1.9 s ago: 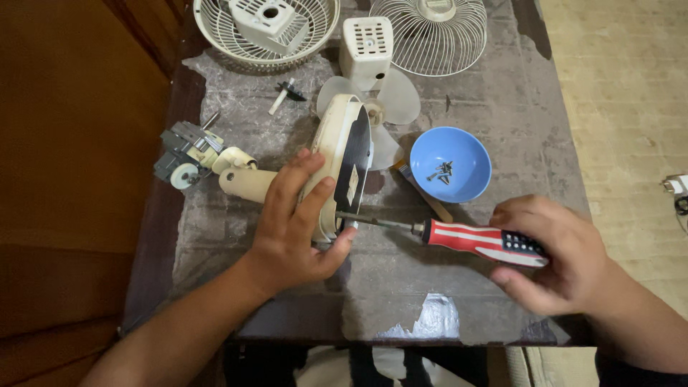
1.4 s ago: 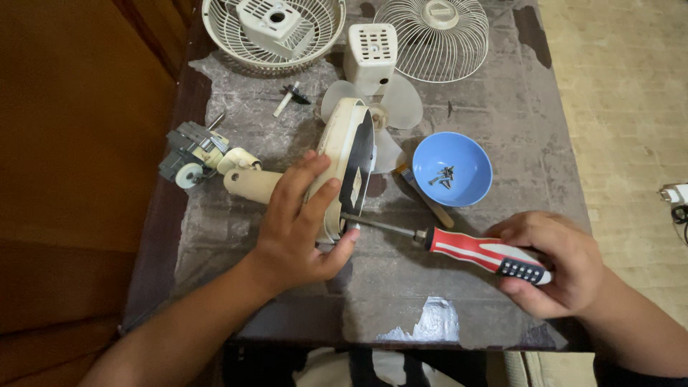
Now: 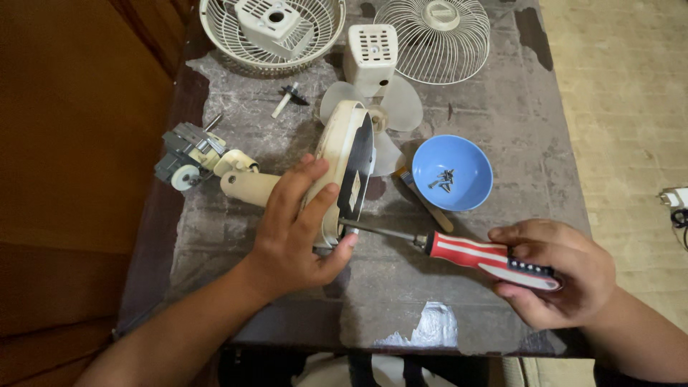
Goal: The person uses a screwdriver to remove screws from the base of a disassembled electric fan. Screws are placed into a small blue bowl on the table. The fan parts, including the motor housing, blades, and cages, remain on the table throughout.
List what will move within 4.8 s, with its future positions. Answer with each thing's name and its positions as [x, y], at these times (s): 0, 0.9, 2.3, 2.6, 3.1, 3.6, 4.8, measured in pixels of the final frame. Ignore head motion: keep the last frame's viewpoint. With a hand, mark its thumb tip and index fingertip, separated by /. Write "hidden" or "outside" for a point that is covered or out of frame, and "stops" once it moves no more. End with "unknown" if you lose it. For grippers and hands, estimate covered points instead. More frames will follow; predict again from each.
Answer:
flag-pattern screwdriver: [456, 249] [452, 258] [467, 144] stops
left hand: [350, 234]/[335, 187] [348, 237]/[338, 198] [353, 236]/[343, 198] stops
right hand: [500, 281]/[525, 254] [503, 289]/[515, 256] [518, 171]/[526, 146] [519, 169]/[523, 143] [522, 166]/[524, 141] stops

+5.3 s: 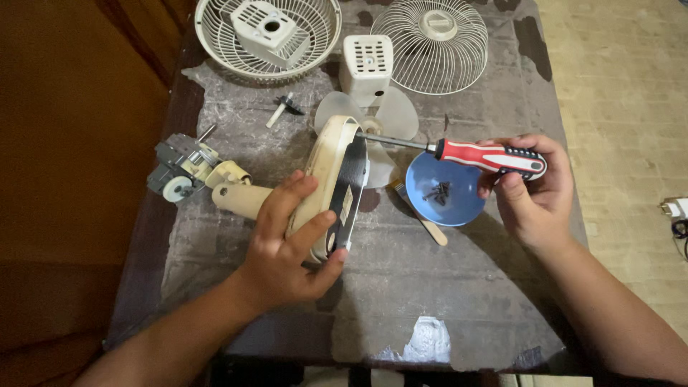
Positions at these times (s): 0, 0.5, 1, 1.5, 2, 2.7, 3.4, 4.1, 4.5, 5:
flag-pattern screwdriver: [457, 152] [455, 154] [456, 142] [455, 143] [452, 152] [453, 235] [446, 244] stops
left hand: [342, 249]/[330, 213] [342, 247]/[328, 213] [339, 244]/[328, 211] [337, 244]/[330, 211] [344, 250]/[333, 216] [339, 257]/[311, 203] stops
right hand: [512, 177]/[517, 149] [503, 181]/[507, 148] [508, 159]/[516, 134] [512, 160]/[515, 141] [491, 176]/[499, 147] [499, 256]/[507, 220] [488, 261]/[493, 225] stops

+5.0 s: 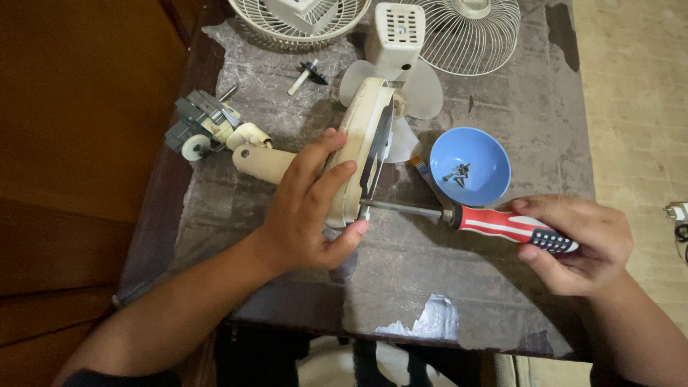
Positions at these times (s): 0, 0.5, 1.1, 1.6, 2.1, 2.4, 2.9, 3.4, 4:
flag-pattern screwdriver: [474, 219] [472, 222] [470, 218] [474, 221] [472, 225] [474, 228] [471, 230] [460, 236] [455, 243]
right hand: [520, 241]/[529, 206] [514, 245]/[523, 209] [533, 254]/[553, 209] [530, 264]/[561, 221] [528, 246]/[539, 218] [523, 260]/[541, 229] [519, 260]/[536, 231] [493, 268]/[483, 229] [487, 267]/[478, 240]

